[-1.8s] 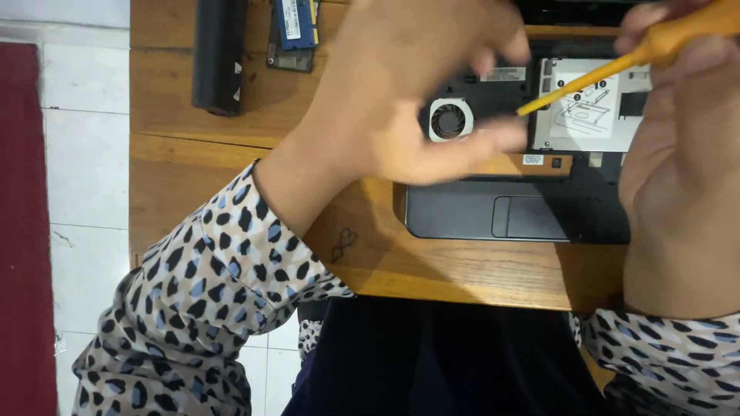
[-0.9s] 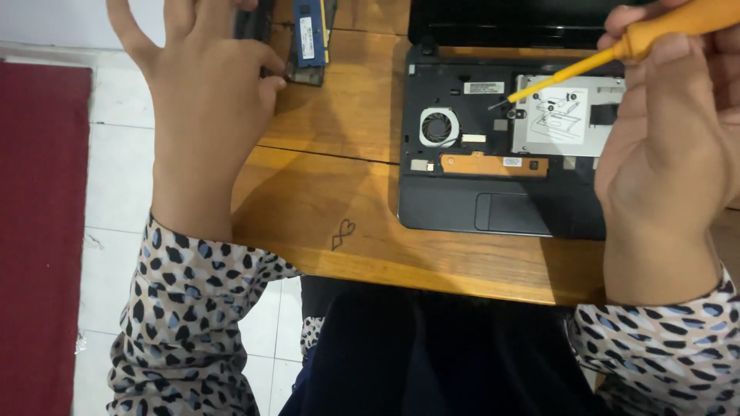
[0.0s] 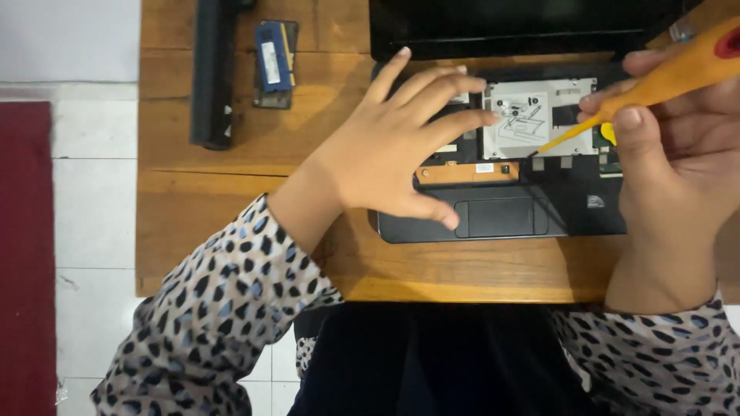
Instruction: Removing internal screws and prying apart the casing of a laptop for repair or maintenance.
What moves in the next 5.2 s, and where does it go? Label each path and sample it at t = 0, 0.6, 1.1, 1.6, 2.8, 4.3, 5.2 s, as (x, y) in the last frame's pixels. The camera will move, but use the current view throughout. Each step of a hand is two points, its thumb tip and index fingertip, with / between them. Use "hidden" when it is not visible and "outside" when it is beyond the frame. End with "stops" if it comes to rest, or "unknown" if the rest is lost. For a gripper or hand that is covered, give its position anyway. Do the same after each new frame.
yellow screwdriver with red cap: (630, 102) (618, 117) (625, 142) (614, 105) (626, 106) (628, 106) (617, 111)
left hand: (456, 231)/(494, 116) (427, 211)/(460, 89) (422, 84)/outside (412, 68)/outside (419, 68)/outside (421, 71)/(365, 3) (419, 69)/(371, 17)
right hand: (632, 100)/(647, 73) (612, 109)/(615, 102) (589, 142)/(600, 133) (588, 125)/(634, 64) (599, 126)/(635, 83) (607, 112)/(603, 124) (581, 117)/(589, 112)

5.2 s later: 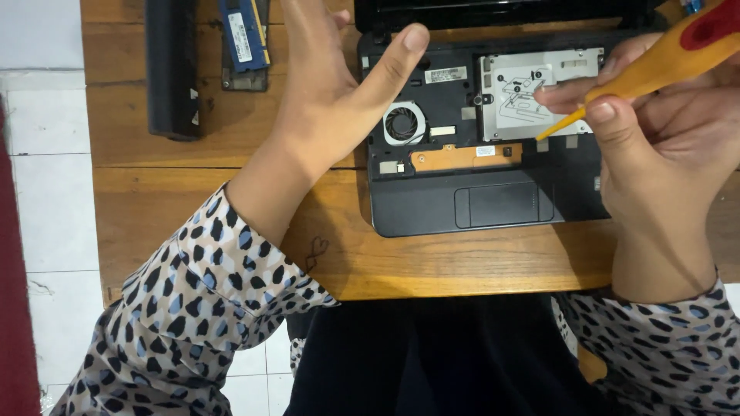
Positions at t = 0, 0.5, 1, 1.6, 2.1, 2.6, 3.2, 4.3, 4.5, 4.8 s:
yellow screwdriver with red cap: (636, 81) (649, 73) (642, 79) (648, 76) (638, 83) (637, 75) (633, 85) (649, 87) (648, 88) (638, 96)
right hand: (595, 89)/(602, 83) (625, 84)/(633, 86) (600, 89)/(620, 67) (633, 96)/(635, 84) (595, 93)/(614, 72) (624, 84)/(601, 88) (600, 96)/(617, 74) (636, 99)/(621, 106) (622, 103)/(599, 107) (597, 98)/(611, 77)

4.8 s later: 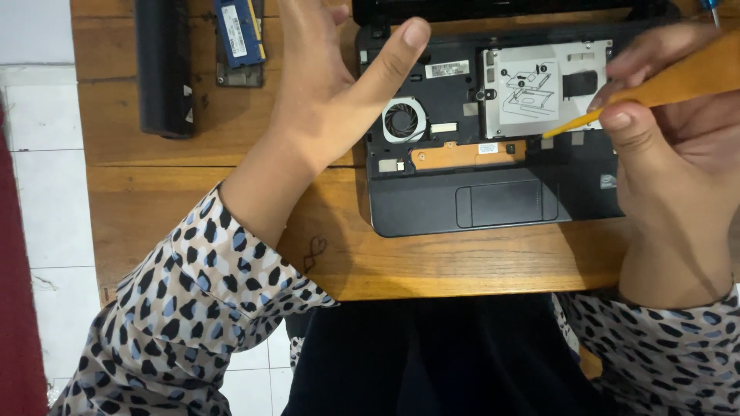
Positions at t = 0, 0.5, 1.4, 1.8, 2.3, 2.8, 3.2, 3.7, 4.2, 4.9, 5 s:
yellow screwdriver with red cap: (650, 92) (640, 81) (643, 94) (635, 83) (650, 84) (660, 90) (666, 98) (643, 100) (647, 96) (705, 47) (726, 47)
left hand: (414, 32)/outside (416, 32)/outside (415, 33)/outside (418, 28)/outside (419, 31)/outside (435, 59)/outside (525, 173)/(524, 110) (478, 117)/(462, 115) (193, 52)/(191, 68) (425, 87)/(414, 60) (450, 137)/(464, 64)
right hand: (607, 94)/(621, 72) (627, 86)/(608, 78) (615, 96)/(635, 67) (629, 83)/(639, 57) (652, 82)/(631, 79) (691, 72)/(664, 67) (729, 83)/(678, 79) (698, 87)/(666, 78) (706, 81)/(671, 76) outside/(732, 37) outside/(734, 62)

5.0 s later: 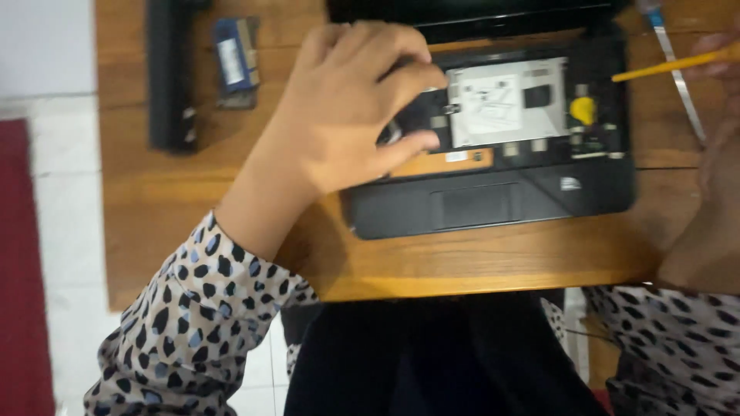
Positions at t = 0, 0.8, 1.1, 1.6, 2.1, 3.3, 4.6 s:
yellow screwdriver with red cap: (694, 61) (685, 114) (684, 114) (682, 117) (700, 96) (676, 116) (671, 119)
left hand: (429, 143)/(436, 79) (426, 222)/(465, 77) (425, 219)/(466, 77) (425, 219)/(465, 78) (428, 215)/(465, 74) stops
right hand: (737, 77)/(704, 75) (704, 113)/(688, 98) (700, 106)/(688, 94) (694, 119)/(661, 110) (687, 107)/(661, 115) (698, 107)/(681, 93) (696, 102)/(680, 95)

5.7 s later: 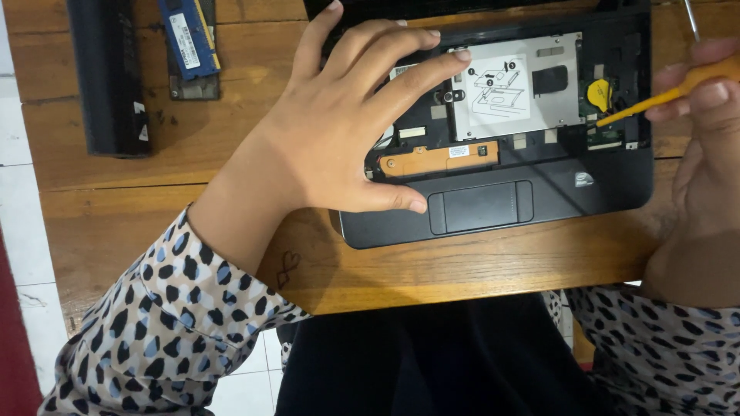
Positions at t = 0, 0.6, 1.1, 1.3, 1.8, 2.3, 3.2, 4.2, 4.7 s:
right hand: (709, 76)/(698, 54) (716, 85)/(699, 67) (704, 86)/(695, 65) (711, 85)/(702, 51) (712, 85)/(689, 73) (714, 92)/(680, 109) outside/(694, 65) (720, 101)/(684, 83) (708, 93)/(700, 67)

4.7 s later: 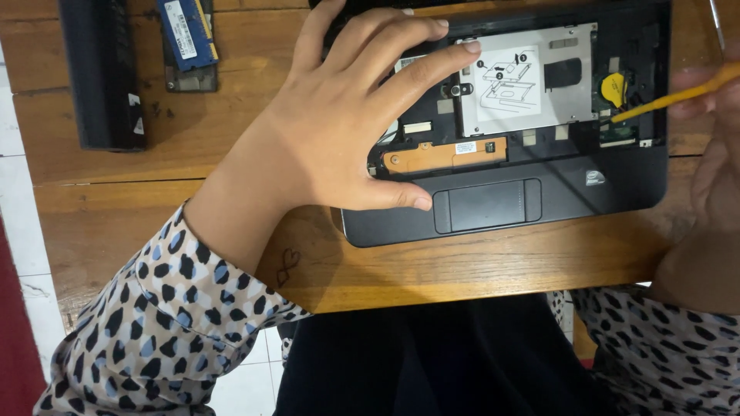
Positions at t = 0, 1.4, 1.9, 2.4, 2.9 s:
right hand: (727, 86)/(720, 59) outside/(719, 60) outside/(699, 88) (728, 87)/(703, 96) (726, 91)/(712, 83)

